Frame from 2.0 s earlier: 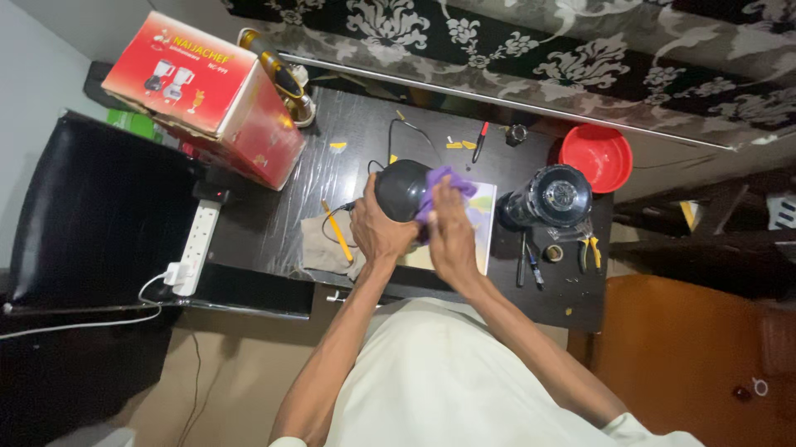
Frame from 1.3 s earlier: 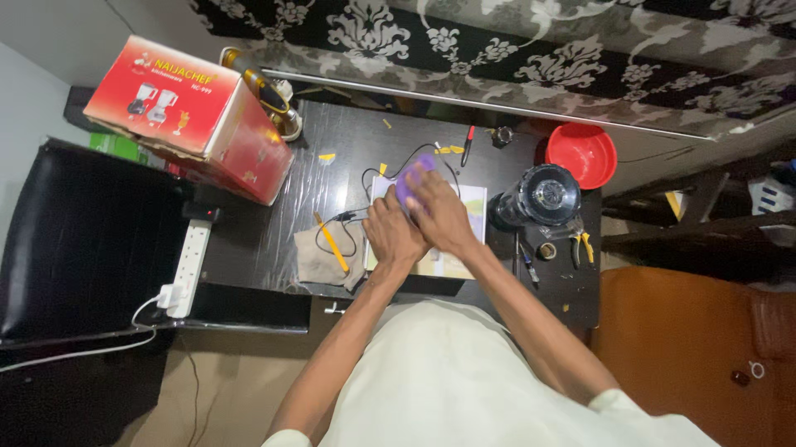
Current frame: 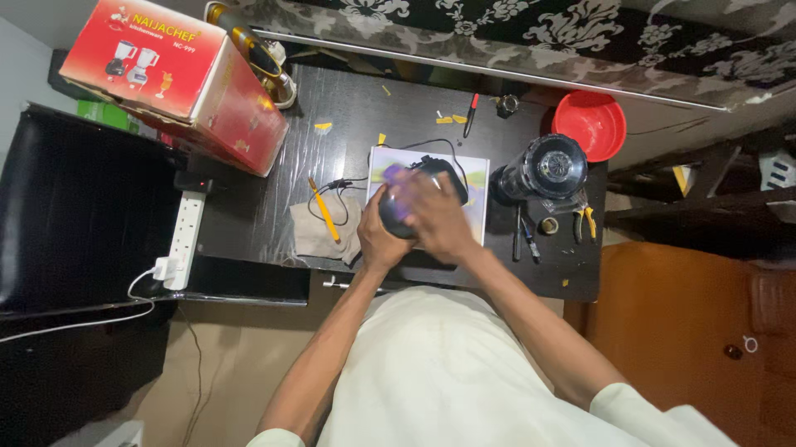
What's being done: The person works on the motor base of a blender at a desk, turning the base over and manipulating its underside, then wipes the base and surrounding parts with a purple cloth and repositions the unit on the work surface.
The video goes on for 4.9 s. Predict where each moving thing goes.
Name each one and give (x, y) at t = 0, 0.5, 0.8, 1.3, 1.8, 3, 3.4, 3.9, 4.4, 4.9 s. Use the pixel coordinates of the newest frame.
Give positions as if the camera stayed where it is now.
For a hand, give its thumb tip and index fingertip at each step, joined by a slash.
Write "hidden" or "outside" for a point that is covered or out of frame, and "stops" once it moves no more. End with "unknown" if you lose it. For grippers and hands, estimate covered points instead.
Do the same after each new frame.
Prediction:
black blender motor base: (423, 196) (424, 196) (410, 206) (427, 188) (413, 185) (403, 178) (396, 168) (400, 171) (407, 158) (404, 157)
purple cloth: (399, 186) (370, 203) (415, 175) (373, 198) (446, 173) (426, 154) (403, 181) (425, 150) (389, 155) (380, 171)
left hand: (421, 227)/(384, 186) (406, 222)/(382, 187) (424, 231)/(387, 188) (406, 217)/(385, 193) (428, 215)/(386, 174) (366, 167)/(401, 165) (355, 157)/(389, 153) (356, 164)/(397, 162) (358, 153)/(391, 150) (353, 165)/(387, 160)
right hand: (410, 218)/(397, 189) (377, 248)/(361, 219) (413, 193)/(411, 166) (371, 233)/(363, 198) (447, 148)/(450, 145) (414, 135)/(426, 105) (390, 197)/(405, 153) (409, 127)/(421, 97) (375, 186)/(381, 143) (369, 192)/(373, 148)

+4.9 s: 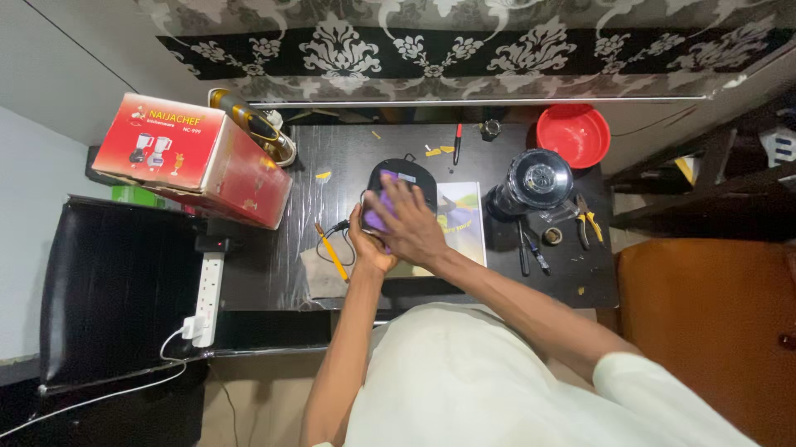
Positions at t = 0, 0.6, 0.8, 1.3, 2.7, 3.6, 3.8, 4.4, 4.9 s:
black blender motor base: (403, 192) (431, 220) (411, 213) (428, 216) (438, 229) (431, 224) stops
purple cloth: (379, 209) (462, 206) (430, 195) (458, 226) (397, 225) (415, 224) (418, 229) (403, 240) (400, 213)
left hand: (356, 208)/(387, 197) (433, 226)/(393, 195) (430, 238)/(373, 196) (441, 256)/(406, 189) (444, 276)/(382, 230) (433, 263)/(362, 229) (434, 266)/(380, 223) stops
right hand: (372, 230)/(370, 189) (436, 164)/(426, 174) (415, 185)/(430, 163) (443, 192)/(437, 175) (390, 239)/(379, 234) (427, 278)/(404, 266) (441, 275)/(415, 268) (419, 252)/(407, 242) (408, 243)/(408, 232)

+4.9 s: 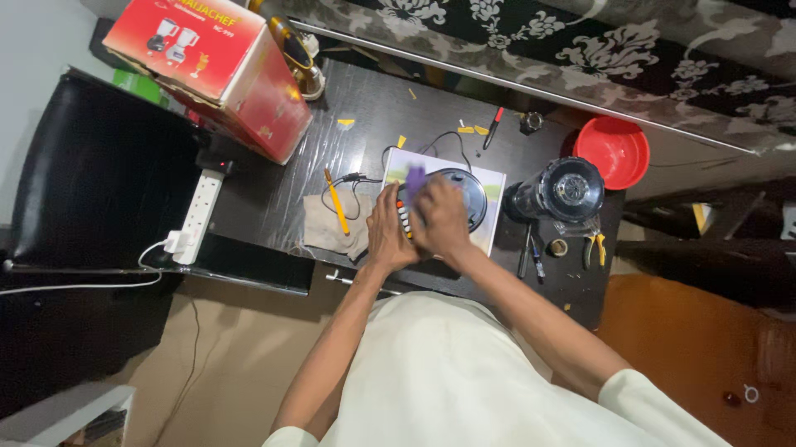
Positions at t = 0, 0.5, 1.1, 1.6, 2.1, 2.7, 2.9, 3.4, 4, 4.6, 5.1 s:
black blender motor base: (448, 202) (434, 215) (442, 209) (443, 207) (450, 200) (443, 201) (448, 196) (431, 198) (423, 180) (424, 187) (417, 187)
purple cloth: (415, 183) (417, 178) (470, 175) (484, 211) (421, 206) (494, 219) (496, 220) (475, 194) (392, 197) (472, 152) (465, 208)
left hand: (428, 244)/(392, 185) (430, 250)/(395, 180) (432, 252)/(400, 177) (434, 250)/(400, 177) (430, 247)/(408, 182) (434, 246)/(413, 175) (438, 224)/(406, 168) (380, 181)/(425, 213) (367, 175)/(387, 182) (377, 177)/(395, 180) (382, 179)/(366, 183)
right hand: (414, 214)/(417, 204) (425, 177)/(418, 162) (479, 166)/(474, 154) (476, 225)/(484, 224) (407, 221)/(417, 216) (495, 225)/(496, 225) (494, 218)/(492, 223) (471, 193)/(468, 197) (393, 238)/(373, 208) (476, 151)/(479, 146) (474, 207)/(482, 195)

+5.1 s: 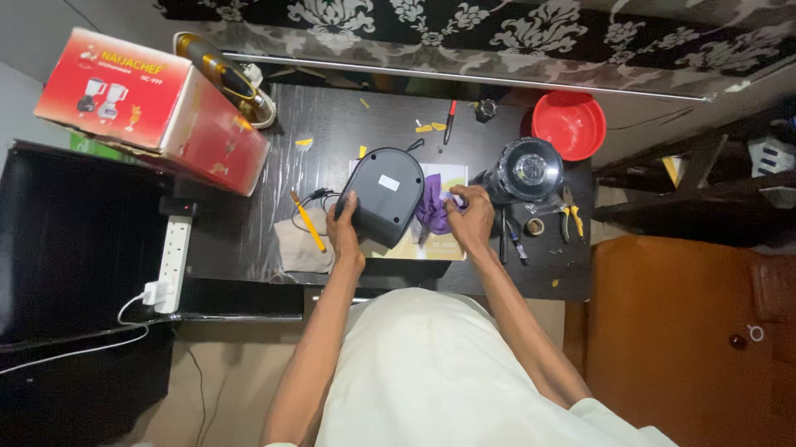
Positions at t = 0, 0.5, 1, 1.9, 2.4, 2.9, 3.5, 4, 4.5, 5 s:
left hand: (352, 192)/(339, 199) (343, 183)/(331, 178) (391, 174)/(389, 172) (397, 180)/(395, 176) (418, 203)/(417, 199) (417, 209)/(415, 203) (417, 187)/(415, 183) (426, 195)/(424, 191) stops
right hand: (448, 202)/(453, 189) (445, 170)/(444, 160) (436, 163)/(446, 163) (442, 214)/(448, 210) (446, 201)/(451, 200) (442, 186)/(445, 180) (462, 146)/(461, 140) (453, 190)/(468, 184) (451, 171)/(449, 170) (453, 210)/(451, 205)

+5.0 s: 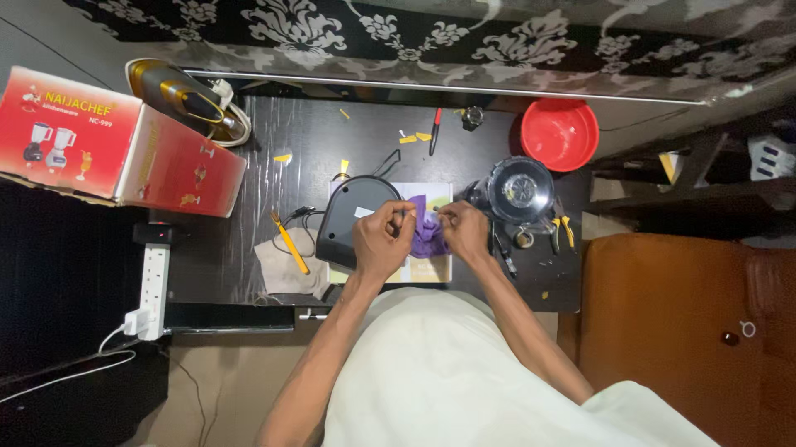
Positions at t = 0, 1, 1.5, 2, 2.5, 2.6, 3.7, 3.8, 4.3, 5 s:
purple cloth: (427, 230) (427, 230) (427, 230) (427, 230) (427, 230) (427, 230) (427, 230) (427, 230) (410, 235) (446, 281)
left hand: (414, 214)/(412, 209) (424, 269)/(422, 258) (414, 287)/(410, 276) (416, 279)/(412, 269) (409, 278)/(407, 267) (407, 276)/(403, 264) (420, 235)/(423, 224) (416, 232)/(418, 222) (406, 222)/(407, 212) (421, 227)/(428, 221)
right hand: (443, 218)/(441, 213) (478, 229)/(475, 223) (469, 226)/(467, 224) (443, 232)/(444, 227) (461, 218)/(461, 212) (460, 213)/(464, 212) (435, 228)/(428, 232) (430, 226)/(426, 228) (414, 242)/(411, 230) (431, 241)/(434, 225)

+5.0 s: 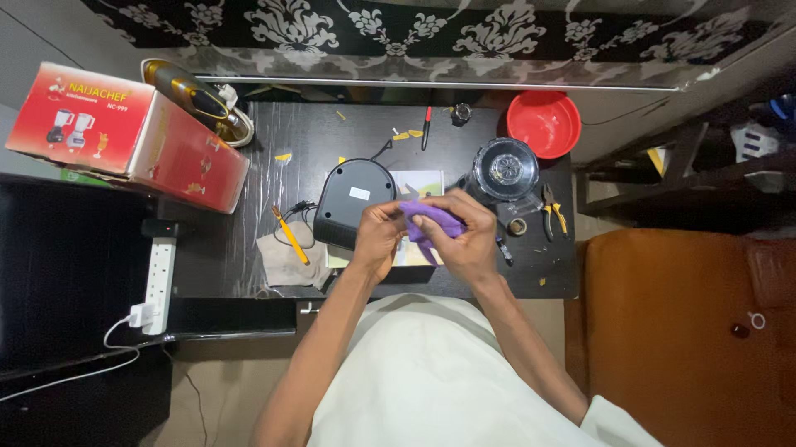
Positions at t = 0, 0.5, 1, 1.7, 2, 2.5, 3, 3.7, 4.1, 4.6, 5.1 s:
purple cloth: (430, 225) (440, 250) (443, 229) (437, 246) (456, 227) (461, 239) (413, 247) (436, 249) (429, 252) (438, 249) (460, 241)
small black rubber foot: hidden (395, 209) (405, 211) (418, 214) (424, 216) (417, 215) hidden hidden hidden hidden (421, 213)
left hand: (415, 213)/(421, 207) (385, 205)/(391, 202) (423, 215)/(427, 218) (424, 211)/(430, 209) (415, 216)/(425, 215) (408, 210)/(418, 209) (410, 215)/(419, 210) (426, 214)/(429, 210) (417, 207)/(422, 202) (423, 209)/(428, 207) (413, 206)/(421, 206)
right hand: (423, 216)/(425, 201) (429, 219)/(432, 210) (432, 210)/(428, 199) (445, 222)/(436, 212) (453, 200)/(457, 190) (483, 185)/(472, 193) (417, 223)/(428, 204) (433, 211)/(446, 209) (423, 221)/(435, 219) (422, 231)/(433, 223) (453, 214)/(456, 210)

